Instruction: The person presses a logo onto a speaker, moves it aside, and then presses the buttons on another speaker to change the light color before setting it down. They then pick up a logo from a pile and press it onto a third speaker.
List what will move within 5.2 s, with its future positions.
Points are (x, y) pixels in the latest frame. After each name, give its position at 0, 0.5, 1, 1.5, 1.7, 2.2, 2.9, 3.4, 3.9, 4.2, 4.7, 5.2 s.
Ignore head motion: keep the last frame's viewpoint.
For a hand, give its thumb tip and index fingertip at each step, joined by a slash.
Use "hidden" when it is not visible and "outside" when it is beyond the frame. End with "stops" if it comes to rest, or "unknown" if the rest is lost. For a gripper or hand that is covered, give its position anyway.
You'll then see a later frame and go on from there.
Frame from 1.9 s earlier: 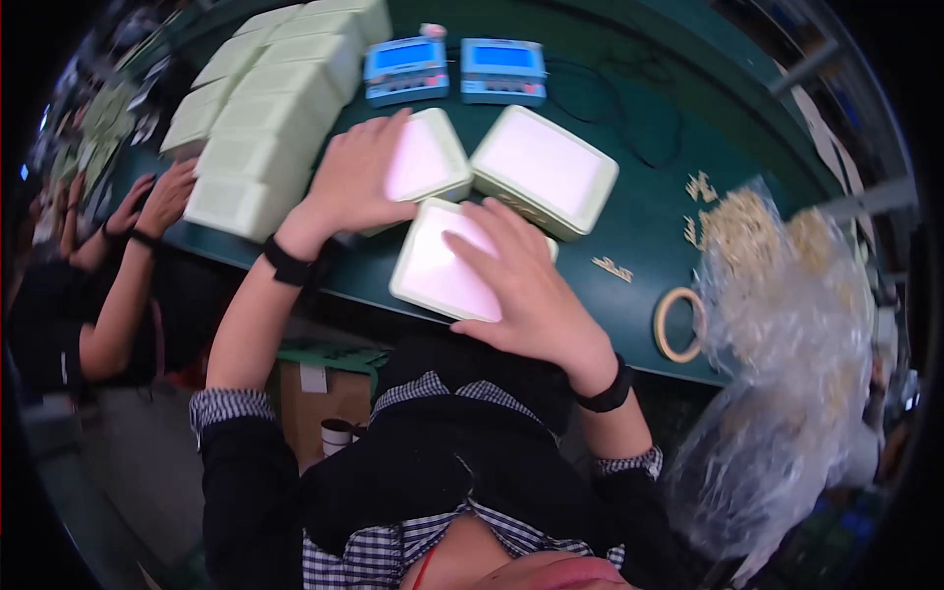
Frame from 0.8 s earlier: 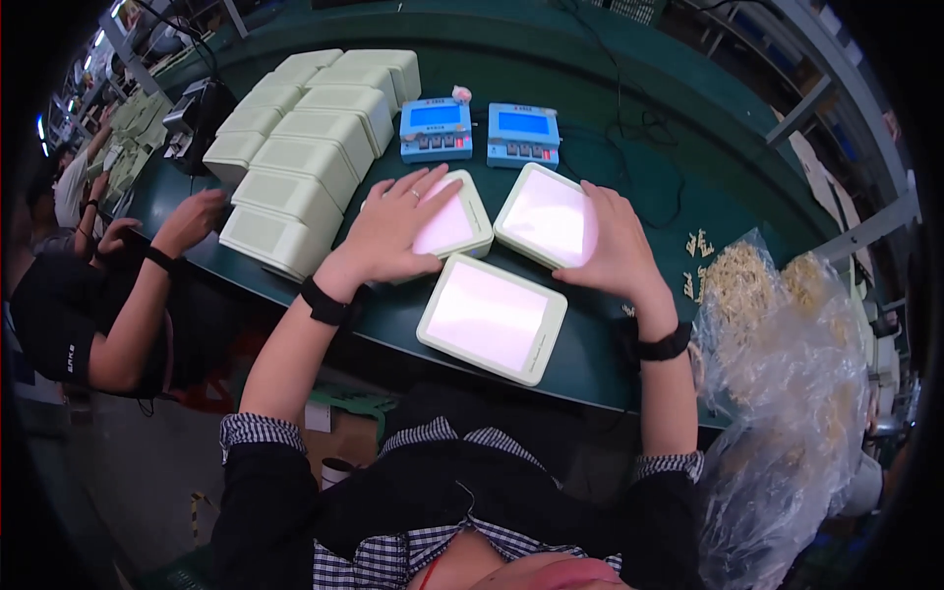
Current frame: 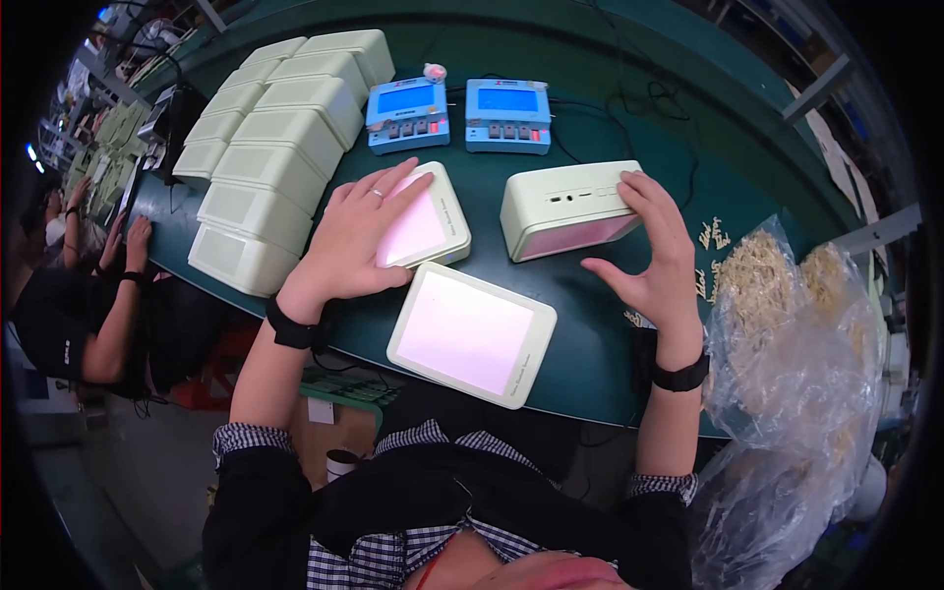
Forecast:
pale green speaker with light panel: (572, 211) (562, 210) (565, 211) (564, 213) (566, 212) (567, 215) (555, 220) stops
pale green speaker with light panel: (420, 218) (415, 218) (416, 219) (416, 220) (416, 220) (415, 220) (415, 221) (398, 228) stops
pale green speaker with grille: (240, 260) (240, 260) (240, 260) (240, 260) (240, 260) (240, 260) (240, 260) (237, 268) (237, 268) (232, 271) (247, 294) (270, 290)
pale green speaker with grille: (255, 215) (255, 215) (255, 215) (255, 215) (255, 215) (255, 215) (255, 215) (250, 213) (251, 209) (250, 215) (266, 235) (278, 234)

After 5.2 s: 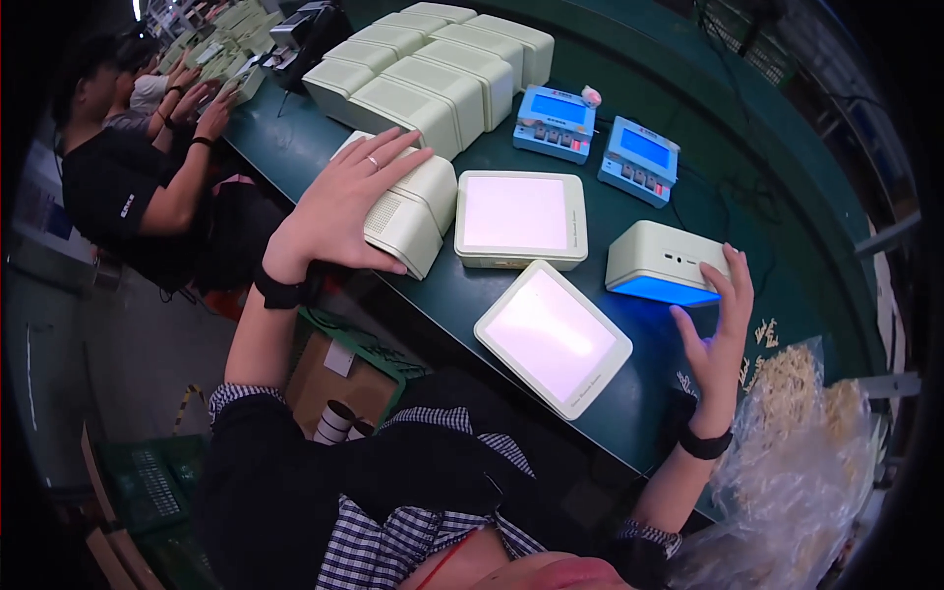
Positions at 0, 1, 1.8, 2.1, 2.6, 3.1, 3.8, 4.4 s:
pale green speaker with light panel: (665, 264) (680, 282) (828, 236) (812, 242) (830, 264) (831, 242) stops
pale green speaker with light panel: (521, 218) (521, 218) (575, 225) (566, 229) (618, 235) (574, 317) (547, 353) (703, 289)
pale green speaker with light panel: (552, 338) (552, 338) (552, 338) (552, 338) (552, 338) (552, 338) (552, 338) (583, 276)
pale green speaker with grille: (382, 221) (441, 238) (410, 189) stops
pale green speaker with grille: (407, 174) (457, 179) (440, 157) (434, 150) stops
left hand: (403, 263)/(434, 149) (478, 275)/(490, 161) (542, 261)/(590, 182) (530, 267)/(584, 193) (569, 260)/(646, 209) (520, 319)/(574, 376) (496, 359)/(558, 413) (527, 307)/(581, 275)
right hand: (685, 305)/(707, 265) (693, 313)/(718, 281) (842, 226)/(856, 223) (826, 236)/(842, 234) (844, 221)/(854, 214) (628, 343)/(548, 296) (605, 430)/(542, 346) (741, 315)/(709, 290)

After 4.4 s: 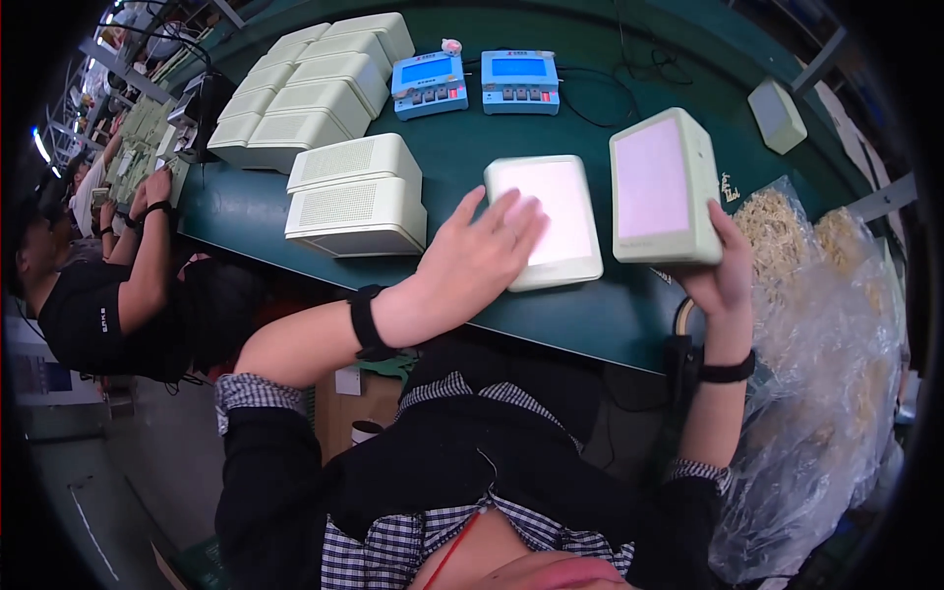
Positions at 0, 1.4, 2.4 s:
pale green speaker with light panel: (664, 189) (648, 162) (648, 162)
pale green speaker with light panel: (543, 221) (558, 246) (625, 272)
left hand: (504, 270)/(540, 222) (522, 286)/(532, 193) (373, 234)/(345, 118)
right hand: (711, 200)/(672, 186) (563, 302)/(579, 216) (668, 319)/(638, 264)

